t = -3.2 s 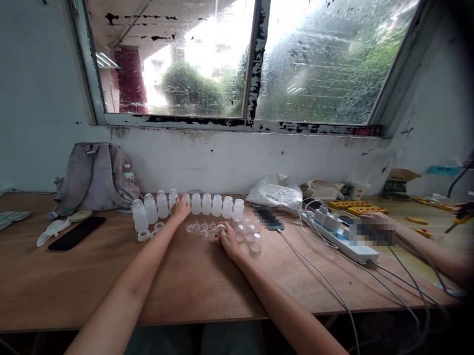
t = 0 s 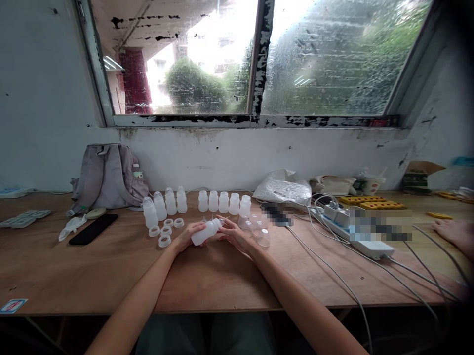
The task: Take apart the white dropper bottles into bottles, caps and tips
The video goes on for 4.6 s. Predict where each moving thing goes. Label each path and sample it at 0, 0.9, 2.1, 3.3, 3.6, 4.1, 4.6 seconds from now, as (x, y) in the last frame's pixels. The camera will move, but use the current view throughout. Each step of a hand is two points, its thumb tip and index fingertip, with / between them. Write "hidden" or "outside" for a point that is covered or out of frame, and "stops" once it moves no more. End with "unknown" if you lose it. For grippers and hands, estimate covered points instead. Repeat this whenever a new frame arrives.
frosted white bottle: (203, 235) (205, 223) (207, 230) (215, 240) (218, 236) (214, 230) (214, 234)
white screw collar: (216, 225) (214, 216) (218, 224) (226, 235) (229, 230) (215, 219) (213, 219)
clear dome cap: hidden (235, 219) (227, 221) (232, 227) (233, 228) (215, 214) (213, 213)
left hand: (207, 227)/(212, 226) (210, 229)/(205, 215) (213, 236)/(210, 221) (218, 248)/(219, 232) (220, 243)/(220, 225) (220, 246)/(214, 227) (216, 214)/(214, 209)
right hand: (221, 227)/(217, 221) (231, 219)/(231, 213) (232, 217)/(232, 220) unknown

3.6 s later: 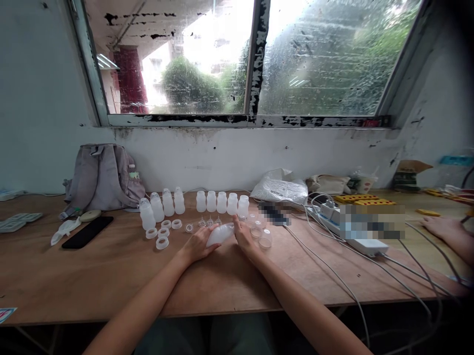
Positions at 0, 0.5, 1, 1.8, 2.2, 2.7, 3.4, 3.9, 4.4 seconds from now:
frosted white bottle: (217, 237) (212, 231) (212, 235) (191, 203) stops
white screw collar: (227, 231) (213, 219) (211, 220) hidden hidden hidden (190, 192) stops
white screw collar: (176, 224) (176, 224) (176, 224) (176, 224) (176, 224) (176, 224) (176, 224) (177, 224) (196, 222)
clear dome cap: (232, 229) (213, 214) (212, 214) hidden hidden hidden (190, 188) stops
left hand: (218, 244)/(219, 225) (218, 247)/(212, 228) (215, 215)/(212, 209) (191, 190)/(190, 190) (191, 191)/(189, 191) (192, 191)/(192, 185) (204, 234)/(204, 237) (197, 227)/(197, 223) (195, 225)/(196, 225)
right hand: (233, 217)/(233, 232) (221, 229)/(220, 232) (222, 226)/(221, 233) (222, 226)/(222, 233) (221, 227)/(221, 234) (221, 227)/(222, 234) (218, 231)/(218, 236) (216, 233)/(212, 234) (216, 234)/(214, 234)

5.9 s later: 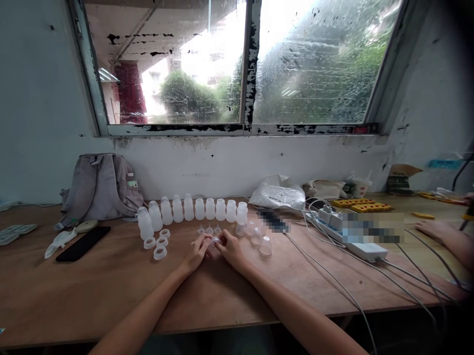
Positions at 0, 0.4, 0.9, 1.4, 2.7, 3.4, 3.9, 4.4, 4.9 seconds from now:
frosted white bottle: (199, 209) (199, 209) (200, 207) (201, 208) (206, 235) (207, 237) (210, 241) stops
white screw collar: (213, 242) (216, 245) (222, 236) (227, 229) (214, 234) (217, 234) (218, 237) (218, 235) (219, 232)
clear silicone tip: (215, 240) (218, 242) (222, 235) (227, 228) (219, 234) hidden hidden hidden hidden
left hand: (209, 239)/(212, 239) (211, 250)/(216, 242) (204, 217)/(205, 210) (202, 206)/(202, 206) (201, 240)/(206, 229) (209, 244)/(210, 230) (215, 248)/(211, 235) (217, 248)/(212, 234) (217, 246)/(214, 229)

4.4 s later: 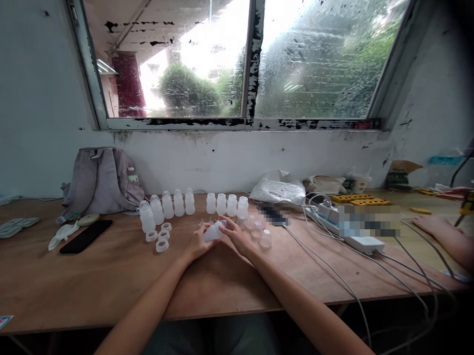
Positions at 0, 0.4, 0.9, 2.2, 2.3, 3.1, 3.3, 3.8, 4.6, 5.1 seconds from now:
frosted white bottle: (211, 234) (214, 233) (204, 225) (207, 234) (207, 234) (208, 235) (208, 234) (203, 224) (191, 209) (199, 204)
white screw collar: (219, 228) (220, 225) (211, 219) (218, 229) (218, 230) (218, 230) (217, 230) (209, 216) (190, 197) (199, 195)
clear dome cap: hidden hidden hidden (223, 228) (224, 228) (223, 228) (222, 229) (213, 211) (189, 191) (199, 191)
left hand: (218, 241)/(213, 227) (218, 239)/(215, 223) (206, 231)/(203, 216) (211, 244)/(212, 226) (212, 245)/(212, 227) (213, 242)/(213, 227) (213, 242)/(213, 228) (204, 229)/(204, 215) (194, 218)/(188, 211) (202, 210)/(195, 207)

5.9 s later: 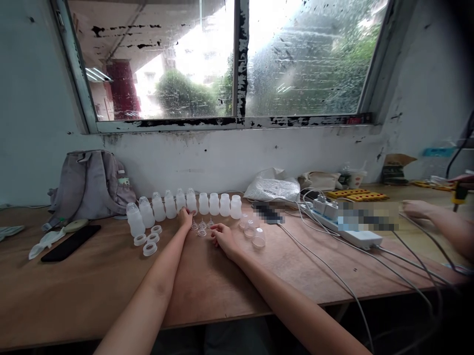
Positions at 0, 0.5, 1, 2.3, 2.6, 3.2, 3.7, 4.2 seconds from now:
white screw collar: (150, 249) (150, 249) hidden (160, 247) (160, 247) (178, 224) (189, 229) (195, 234)
clear silicone tip: hidden (196, 227) (196, 227) (190, 227) (194, 224) (202, 219) (201, 230) (203, 230)
left hand: (194, 211)/(190, 211) (194, 212)/(193, 213) (167, 237)/(168, 235) (162, 248)/(163, 245) (161, 251)/(163, 244) (182, 224)/(180, 218) (191, 231)/(190, 224) (199, 240)/(199, 230)
right hand: (213, 232)/(211, 229) (214, 233)/(210, 230) (205, 233)/(201, 227) (194, 235)/(190, 230) (197, 230)/(192, 226) (203, 216)/(202, 215) (207, 235)/(199, 228) (209, 230)/(204, 227)

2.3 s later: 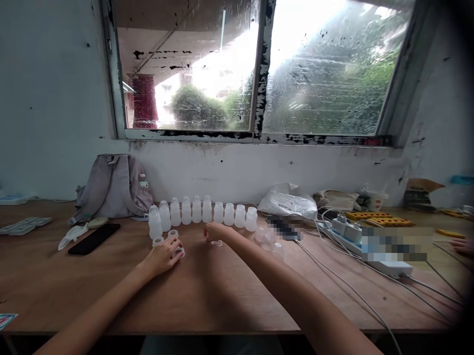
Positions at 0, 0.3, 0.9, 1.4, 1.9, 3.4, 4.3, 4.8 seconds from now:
frosted white bottle: (218, 212) (218, 212) (218, 212) (218, 212) (218, 212) (218, 212) (216, 208) (216, 234)
white screw collar: (179, 251) (179, 252) (197, 230) (206, 237) (212, 242) (215, 237) (196, 225) (198, 228)
clear silicone tip: (206, 235) (210, 233) (219, 228) (216, 239) (218, 239) (218, 236) (191, 226) (193, 228)
left hand: (182, 253)/(182, 250) (181, 256)/(182, 248) (202, 231)/(199, 224) (209, 238)/(207, 232) (217, 249)/(216, 238) (214, 234)/(217, 234) (193, 222)/(193, 224) (194, 222)/(196, 231)
right hand: (210, 244)/(206, 238) (213, 238)/(208, 234) (220, 225)/(219, 224) (223, 244)/(214, 237) (224, 240)/(219, 237) (221, 238)/(219, 233) (219, 205)/(218, 205) (213, 237)/(216, 220)

